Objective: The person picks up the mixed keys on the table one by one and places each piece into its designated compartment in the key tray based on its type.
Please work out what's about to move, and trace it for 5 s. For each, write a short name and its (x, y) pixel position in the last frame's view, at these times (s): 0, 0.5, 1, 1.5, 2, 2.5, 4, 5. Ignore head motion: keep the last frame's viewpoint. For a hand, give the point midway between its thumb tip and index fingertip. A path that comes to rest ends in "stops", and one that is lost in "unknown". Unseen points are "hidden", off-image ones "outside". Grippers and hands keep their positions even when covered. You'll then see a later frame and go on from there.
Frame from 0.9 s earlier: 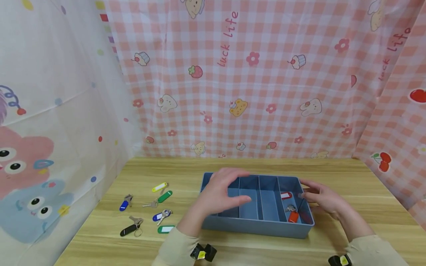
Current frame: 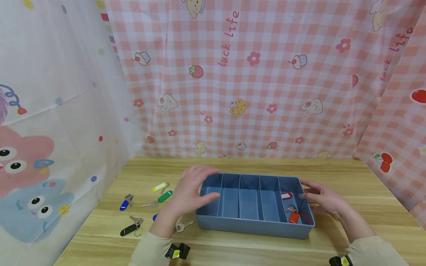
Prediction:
key with green tag and white label: (182, 227) (182, 227) (182, 227) (182, 227) (182, 227) (182, 227) (179, 228) (177, 216)
left hand: (218, 181) (201, 181) (189, 184) (183, 197) (182, 210) (181, 220) (179, 219) (180, 206)

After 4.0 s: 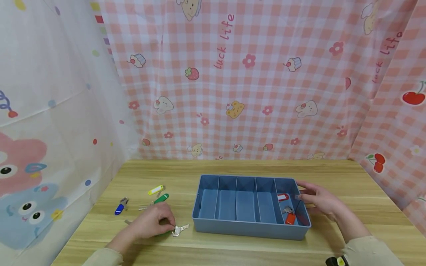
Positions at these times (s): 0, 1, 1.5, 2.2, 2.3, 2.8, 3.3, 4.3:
key with green tag and white label: (175, 231) (173, 219) (177, 208) (183, 199) (184, 197) (192, 191) (204, 188) (235, 192)
left hand: (175, 222) (176, 209) (177, 197) (183, 188) (184, 187) (192, 181) (204, 178) (235, 180)

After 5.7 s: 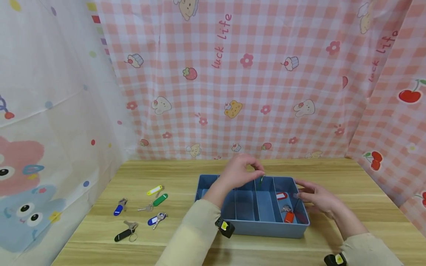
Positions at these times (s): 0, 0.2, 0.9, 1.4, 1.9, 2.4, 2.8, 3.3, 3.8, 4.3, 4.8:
key with green tag and white label: (262, 180) (263, 179) (265, 178) (263, 200) stops
left hand: (261, 171) (262, 171) (265, 170) (266, 171) (268, 171) (269, 174) (266, 176) (260, 182) (249, 184) (229, 179) (211, 178)

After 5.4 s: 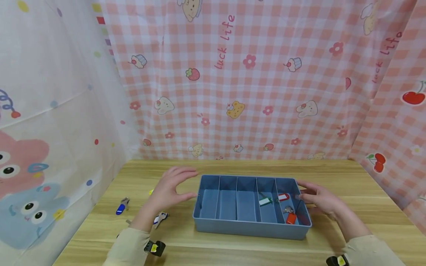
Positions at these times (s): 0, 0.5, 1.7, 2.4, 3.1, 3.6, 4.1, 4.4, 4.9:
key with plain green tag: (159, 201) (159, 201) (159, 201) (159, 201) (159, 201) (161, 200) (163, 198) (164, 196) (166, 193)
left hand: (197, 182) (178, 186) (158, 196) (157, 199) (157, 202) (158, 196) (161, 190) (163, 187) (167, 182)

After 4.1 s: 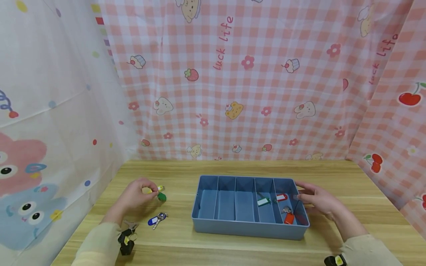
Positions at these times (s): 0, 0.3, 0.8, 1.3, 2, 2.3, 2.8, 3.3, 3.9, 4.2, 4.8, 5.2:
key with plain green tag: (161, 197) (163, 195) (165, 191) (170, 188) (178, 185) (182, 182) (192, 180) (200, 180) (215, 181) (226, 180) (243, 182) (253, 188)
left hand: (160, 191) (161, 188) (166, 183) (170, 179) (178, 176) (182, 173) (191, 171) (200, 170) (215, 171) (225, 171) (243, 173) (253, 177)

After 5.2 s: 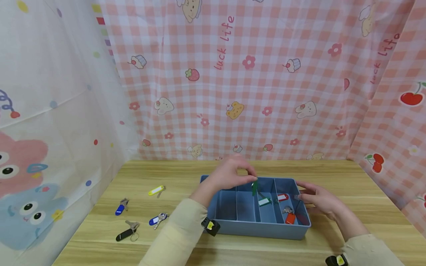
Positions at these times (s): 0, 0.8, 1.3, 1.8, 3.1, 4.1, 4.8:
key with plain green tag: (254, 188) (269, 194) (270, 196) (266, 199) stops
left hand: (254, 177) (268, 182) (269, 185) (271, 181) (257, 184) (226, 173) (209, 176)

